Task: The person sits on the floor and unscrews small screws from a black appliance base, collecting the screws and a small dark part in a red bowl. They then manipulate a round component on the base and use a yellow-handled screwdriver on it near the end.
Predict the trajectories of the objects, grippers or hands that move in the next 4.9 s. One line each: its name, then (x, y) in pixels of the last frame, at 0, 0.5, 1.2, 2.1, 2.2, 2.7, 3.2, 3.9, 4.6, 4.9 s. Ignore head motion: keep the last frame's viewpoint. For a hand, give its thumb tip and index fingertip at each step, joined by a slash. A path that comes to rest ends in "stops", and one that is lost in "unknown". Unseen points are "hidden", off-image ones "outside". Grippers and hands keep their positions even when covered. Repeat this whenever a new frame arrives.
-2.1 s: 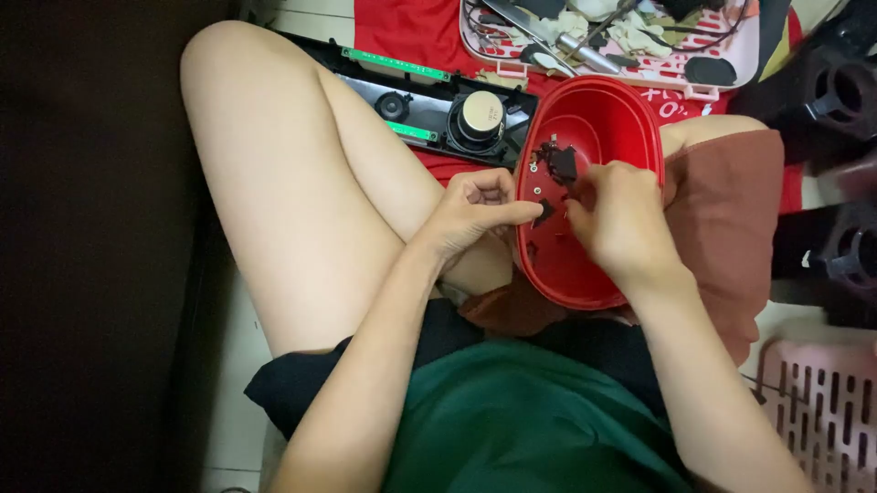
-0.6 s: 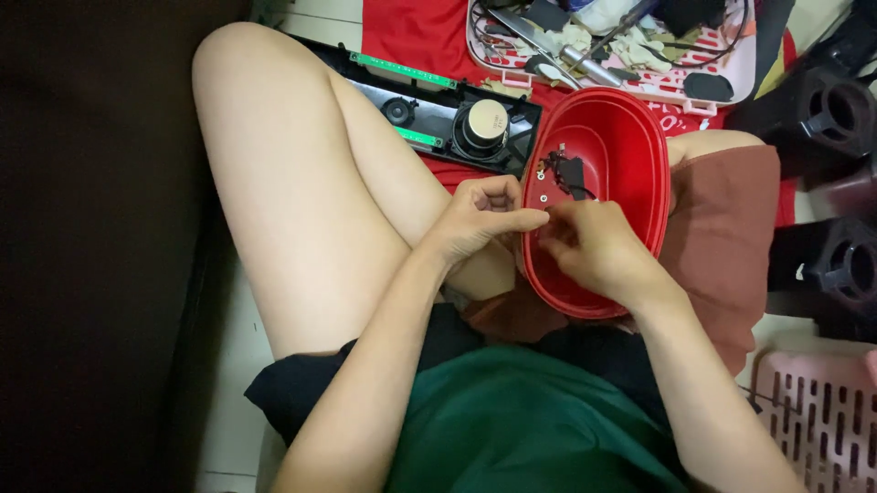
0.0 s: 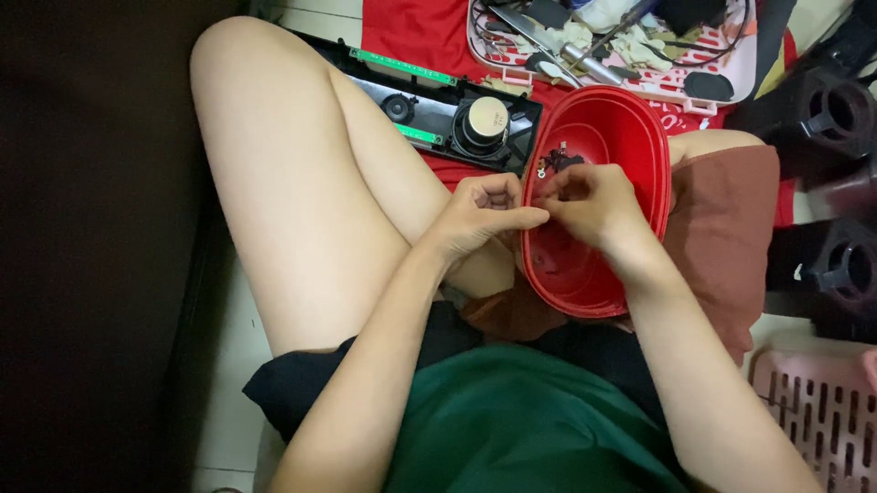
right hand: (548, 206)/(543, 194) (537, 209)/(534, 202) (582, 182)/(566, 173) (544, 177)/(546, 161) (551, 180)/(547, 168) (543, 207)/(538, 192) (552, 222)/(544, 222) (544, 260)/(537, 252) (587, 263)/(571, 254) (581, 276)/(564, 264)

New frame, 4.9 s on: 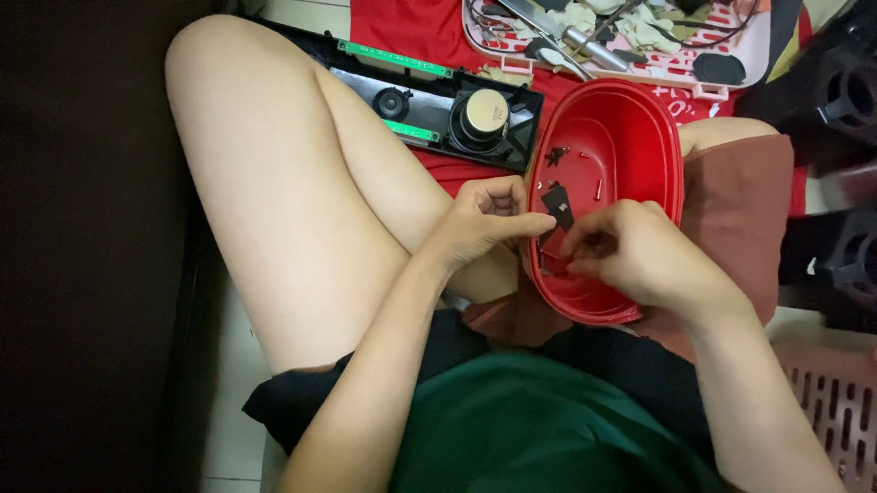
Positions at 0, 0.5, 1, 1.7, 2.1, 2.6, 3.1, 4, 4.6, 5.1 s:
right hand: (586, 270)/(569, 257) (625, 201)/(596, 195) (612, 217)/(591, 209) (572, 262)/(579, 249) (548, 249)/(547, 235) (546, 263)/(539, 250) (538, 245)/(534, 239) (573, 176)/(558, 145) (620, 180)/(601, 166) (840, 140)/(848, 170)

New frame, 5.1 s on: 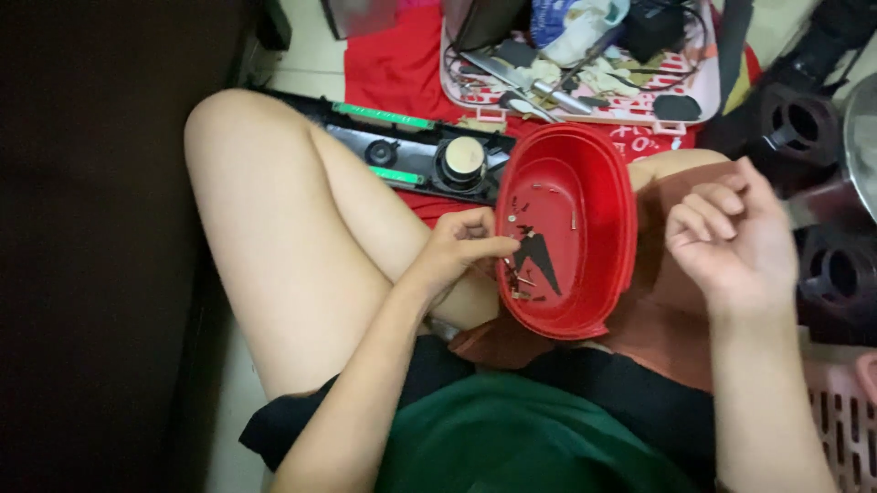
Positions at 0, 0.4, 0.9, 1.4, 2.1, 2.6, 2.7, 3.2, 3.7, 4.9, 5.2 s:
red plastic bowl: (566, 230) (622, 153) (671, 75) stops
bunch of small black screws: hidden hidden (723, 262) (732, 219) (546, 239) (472, 240) (470, 246) (473, 247) stops
left hand: (508, 246)/(493, 247) (565, 165)/(553, 171) (633, 79)/(629, 89) (600, 146)/(651, 173) (507, 174)/(583, 157) (417, 181)/(490, 156) (418, 186)/(491, 161) (403, 185)/(495, 160) (407, 184)/(503, 164) stops
right hand: (743, 158)/(750, 182) (763, 225)/(731, 223) (748, 224)/(703, 218) (820, 176)/(726, 133) (671, 173)/(591, 147) (583, 257)/(582, 249) (560, 281)/(564, 270) (542, 282)/(547, 273) (516, 254)/(518, 226) (493, 248)/(483, 226) (482, 265)/(482, 245)

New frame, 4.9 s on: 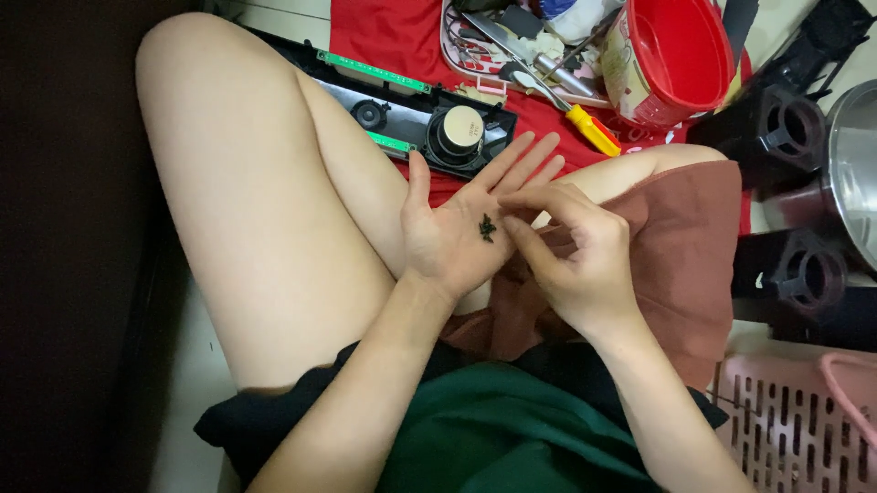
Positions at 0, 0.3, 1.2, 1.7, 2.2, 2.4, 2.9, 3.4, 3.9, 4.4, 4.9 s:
bunch of small black screws: (486, 227) (484, 226) (483, 225) (486, 225) (488, 225) (489, 225) (485, 225) (472, 226) (479, 237) (487, 248) (490, 247)
left hand: (410, 145)/(532, 133) (404, 148)/(524, 135) (409, 150)/(523, 140) (407, 149)/(527, 142) (404, 153)/(525, 149) (403, 150)/(525, 150) (401, 150)/(526, 149) (392, 145)/(530, 135) (400, 150)/(533, 141) (423, 166)/(537, 193) (429, 151)/(554, 177)
right hand: (513, 229)/(504, 202) (498, 247)/(503, 224) (528, 230)/(512, 210) (527, 228)/(510, 209) (524, 229)/(511, 208) (521, 229)/(510, 209) (518, 230)/(508, 210) (485, 239)/(490, 214) (474, 231)/(474, 220) (493, 252)/(493, 245) (496, 250)/(493, 243)

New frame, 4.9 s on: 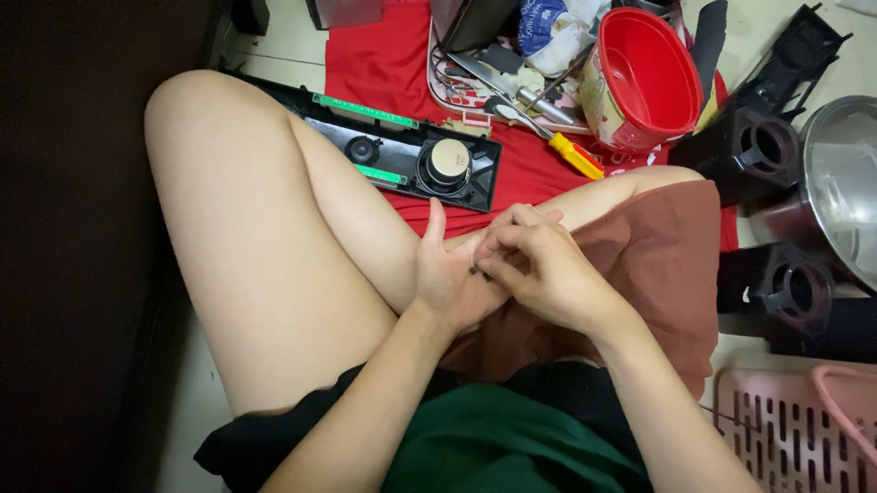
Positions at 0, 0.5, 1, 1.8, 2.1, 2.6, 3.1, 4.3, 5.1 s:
left hand: (418, 184)/(533, 205) (467, 211)/(514, 239) (485, 218)/(508, 245) (493, 229)/(508, 238) (494, 231)/(505, 236) (486, 226)/(506, 226) (480, 205)/(501, 250) (510, 206)/(510, 254) (497, 220)/(512, 236)
right hand: (485, 274)/(482, 267) (541, 224)/(536, 222) (598, 196)/(600, 194) (550, 240)/(538, 235) (537, 234)/(525, 235) (537, 236)/(525, 235) (533, 238)/(521, 230) (517, 222)/(512, 218) (510, 226)/(508, 216)

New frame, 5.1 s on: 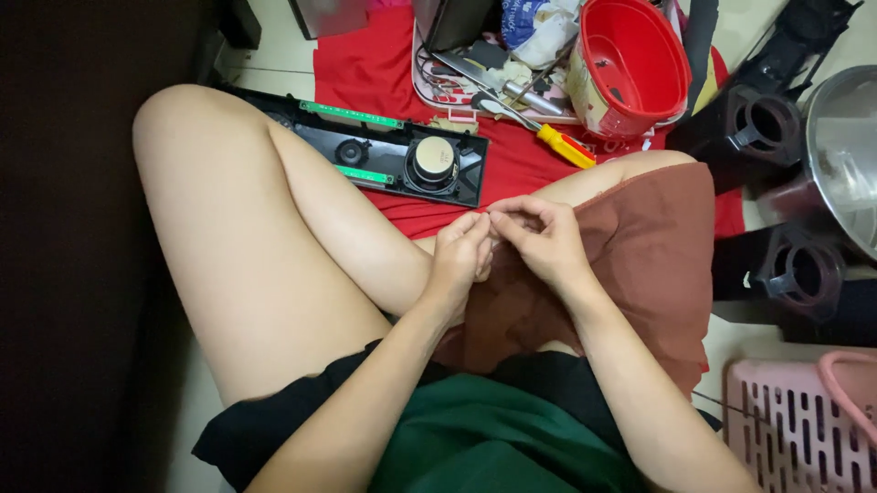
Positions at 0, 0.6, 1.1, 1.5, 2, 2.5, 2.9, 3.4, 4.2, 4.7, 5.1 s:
left hand: (480, 213)/(496, 228) (477, 213)/(485, 236) (482, 216)/(488, 237) (472, 208)/(487, 239) (478, 209)/(497, 243) (491, 221)/(506, 250) (486, 220)/(500, 248) (476, 216)/(492, 246) stops
right hand: (492, 219)/(490, 209) (487, 223)/(490, 214) (490, 224)/(492, 217) (490, 219)/(492, 214) (478, 165)/(481, 159) (445, 142)/(445, 137) (447, 145)/(454, 148) (432, 147)/(449, 151) (443, 152)/(448, 151) (448, 157)/(449, 149) (453, 152)/(453, 142)

